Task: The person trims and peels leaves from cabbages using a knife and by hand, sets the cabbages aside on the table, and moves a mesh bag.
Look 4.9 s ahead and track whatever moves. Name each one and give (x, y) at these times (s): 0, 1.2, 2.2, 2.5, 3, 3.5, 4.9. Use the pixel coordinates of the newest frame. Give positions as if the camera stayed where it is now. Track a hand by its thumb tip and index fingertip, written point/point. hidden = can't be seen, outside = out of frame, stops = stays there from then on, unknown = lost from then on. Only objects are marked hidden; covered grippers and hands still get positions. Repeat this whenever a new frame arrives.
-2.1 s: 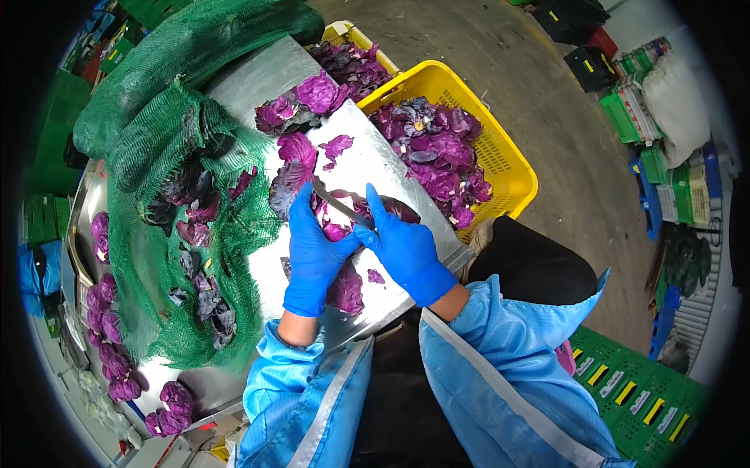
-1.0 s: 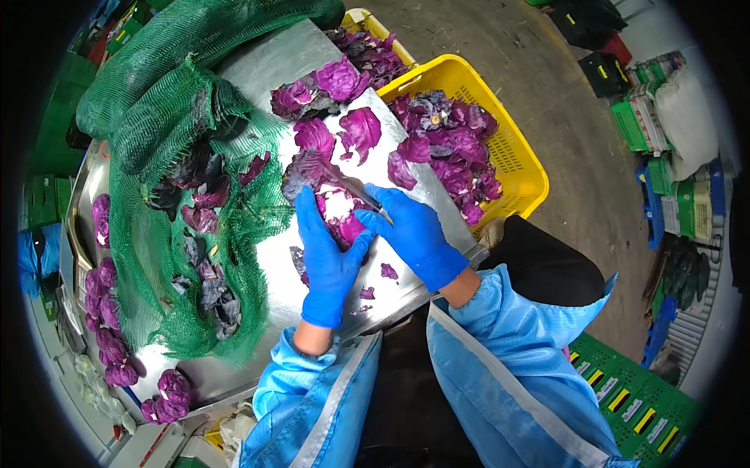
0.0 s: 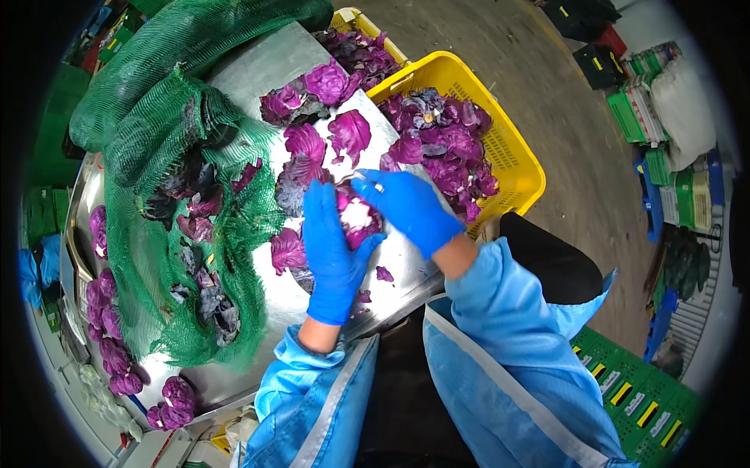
knife: (366, 183) (342, 242) (377, 217) (410, 199) (403, 193) (346, 232) (346, 227)
red cabbage: (352, 216) (303, 254) (352, 249) (353, 251) (366, 252) (353, 238) (344, 259)
left hand: (382, 240)/(327, 190) (313, 257)/(271, 240) (379, 270)/(324, 224) (377, 281)/(321, 232) (392, 278)/(346, 221) (383, 267)/(324, 205) (366, 276)/(324, 230)
right hand: (357, 188)/(365, 176) (326, 250)/(336, 239) (365, 232)/(377, 211) (393, 211)/(397, 203) (388, 203)/(393, 189) (364, 255)/(367, 200) (370, 249)/(373, 230)

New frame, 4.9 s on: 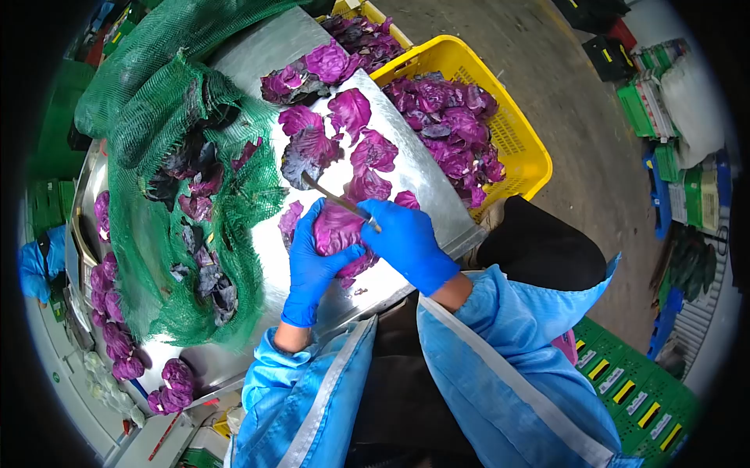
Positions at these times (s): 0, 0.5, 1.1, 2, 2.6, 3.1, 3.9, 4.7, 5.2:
knife: (342, 202) (442, 156) (381, 198) (394, 183) (458, 138) (425, 140) (375, 163) stops
red cabbage: (340, 234) (307, 227) (336, 232) (296, 211) (322, 216) (209, 275) (142, 335) hidden hidden
red cabbage: hidden hidden hidden hidden hidden (189, 154) (189, 154) (187, 155) (219, 189)
open green mesh bag: (191, 205) (191, 205) (191, 205) (191, 205) (191, 205) (191, 205) (191, 205) (192, 187) (194, 197)
large purple cabbage leaf: hidden (420, 145) (423, 152) (423, 152) (400, 152) hidden hidden hidden hidden
left hand: (361, 251)/(321, 206) (310, 266)/(267, 187) (303, 217)/(317, 192) (252, 210)/(286, 189) (274, 209)/(315, 190) (171, 292)/(182, 255) (133, 359)/(134, 349) (178, 156)/(158, 143) (197, 197)/(187, 172)
right hand: (367, 225)/(370, 205) (429, 153)/(446, 116) (372, 231)/(362, 196) (365, 200)/(378, 136) (397, 185)/(396, 161) (411, 141)/(417, 128) (360, 179)/(359, 176) (362, 182)/(359, 182) (358, 182)/(356, 182)

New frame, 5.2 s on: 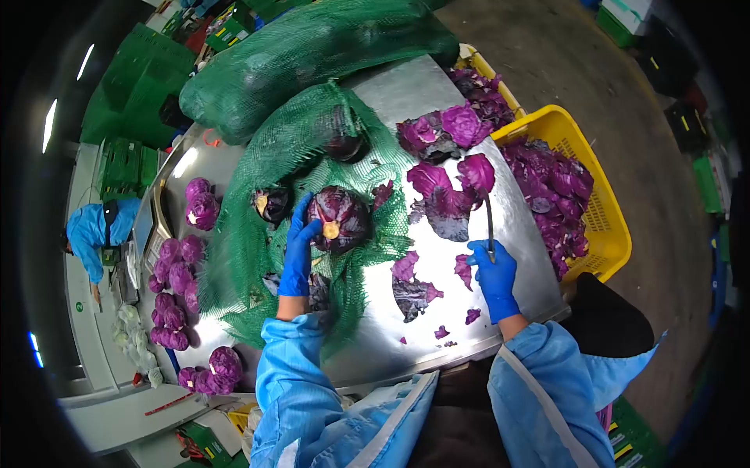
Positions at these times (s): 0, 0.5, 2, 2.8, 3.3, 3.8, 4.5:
knife: (490, 228) (487, 234) (488, 243) (534, 217) (469, 232) (488, 244) (511, 224)
red cabbage: (337, 219) (336, 217) (461, 249) (450, 259) (452, 257) (460, 264) (446, 268)
left hand: (321, 224)/(310, 196) (321, 221)/(312, 200) (477, 272)/(452, 211) (465, 292)/(436, 235) (468, 277)/(435, 227) (459, 277)/(446, 219) (467, 296)/(422, 247)
right hand: (476, 247)/(473, 246) (476, 247)/(475, 248) (485, 264)/(493, 255) (527, 231)/(534, 217) (471, 257)/(483, 236) (483, 258)/(488, 233) (498, 230)/(503, 224)

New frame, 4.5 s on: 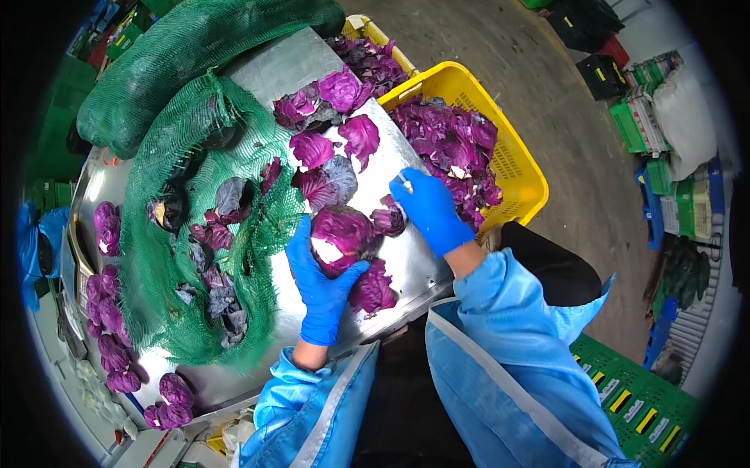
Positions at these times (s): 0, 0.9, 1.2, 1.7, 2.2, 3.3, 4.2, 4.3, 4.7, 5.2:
knife: (403, 181) (379, 210) (406, 179) (409, 204) (407, 202) (370, 193) (437, 202) (446, 191) (403, 199) (374, 197)
red cabbage: (342, 240) (375, 229) (371, 236) (366, 233) (380, 214) (359, 223) (350, 224) (351, 225) (365, 224) (367, 205)
left hand: (367, 265)/(306, 222) (392, 247)/(352, 187) (389, 257)/(342, 211) (360, 265)/(327, 219) (397, 234)/(348, 188) (376, 247)/(333, 198) (347, 251)/(316, 205) (349, 253)/(319, 204) (361, 263)/(326, 228) (391, 223)/(339, 176)
right hand: (389, 190)/(395, 184) (390, 236)/(408, 196) (399, 183)/(409, 196) (393, 208)/(407, 170) (406, 231)/(414, 209) (371, 228)/(397, 220) (430, 210)/(439, 212) (441, 212)/(453, 200) (389, 222)/(392, 191) (391, 224)/(403, 183)

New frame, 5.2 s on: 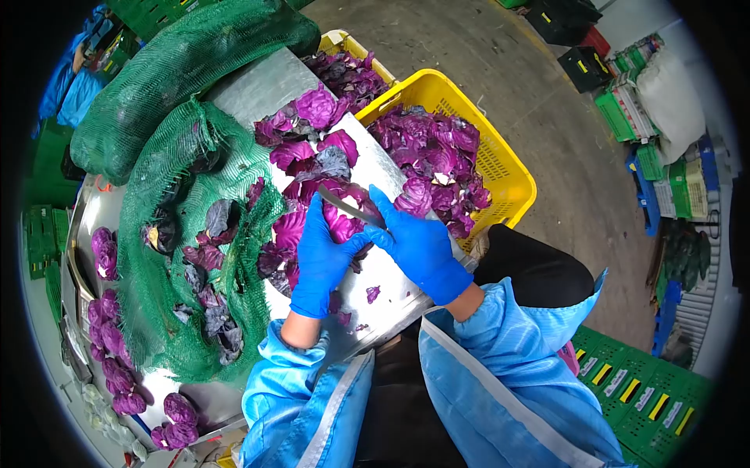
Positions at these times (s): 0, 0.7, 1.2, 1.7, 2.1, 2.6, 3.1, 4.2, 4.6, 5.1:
knife: (352, 209) (365, 168) (372, 208) (342, 205) (368, 182) (349, 201) (388, 154) (373, 193) (345, 217) (343, 222)
red cabbage: (346, 218) (362, 237) (347, 233) (350, 237) (349, 234) (347, 202) (348, 228) (329, 241) stops
left hand: (370, 233)/(318, 192) (380, 265)/(341, 212) (358, 260)/(317, 207) (347, 260)/(328, 208) (375, 256)/(318, 218) (375, 215)/(328, 176) (370, 253)/(315, 212) (343, 270)/(307, 218) (347, 262)/(295, 209) (339, 262)/(304, 201)
right hand: (370, 234)/(379, 193) (354, 177)/(380, 179) (367, 225)/(374, 200) (345, 225)/(338, 193) (356, 209)/(372, 194) (366, 224)/(375, 178) (377, 164)/(393, 165) (378, 225)/(387, 191) (348, 251)/(358, 213) (343, 265)/(357, 204)

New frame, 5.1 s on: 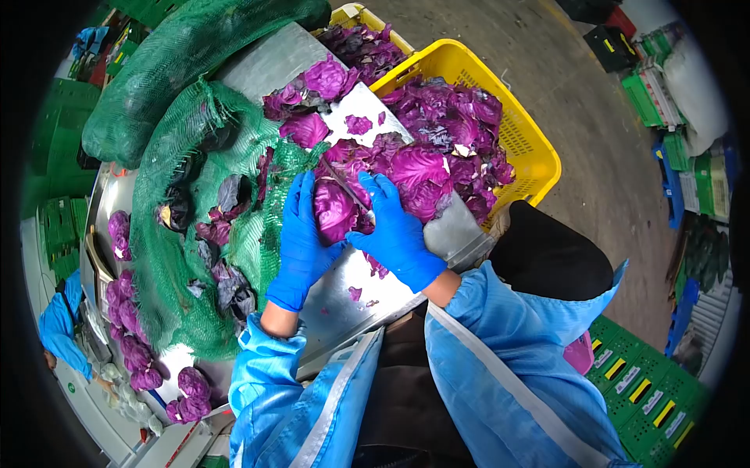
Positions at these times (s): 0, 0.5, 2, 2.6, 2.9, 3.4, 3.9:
knife: (352, 194) (359, 188) (395, 228) (349, 215) (388, 193) (400, 195) (351, 223)
red cabbage: (335, 211) (340, 211) (346, 240) (353, 223) (359, 240) (363, 251) (356, 248)
left hand: (347, 236)/(309, 173) (351, 237)/(311, 176) (370, 253)/(305, 215) (374, 234)/(330, 197) (380, 259)/(330, 219) (381, 269)/(339, 228) (376, 262)/(337, 225)
right hand: (352, 239)/(367, 176) (365, 229)/(368, 174) (377, 237)/(387, 218) (372, 236)/(371, 195) (382, 200)/(384, 189) (399, 195)/(394, 189) (372, 244)/(380, 212)

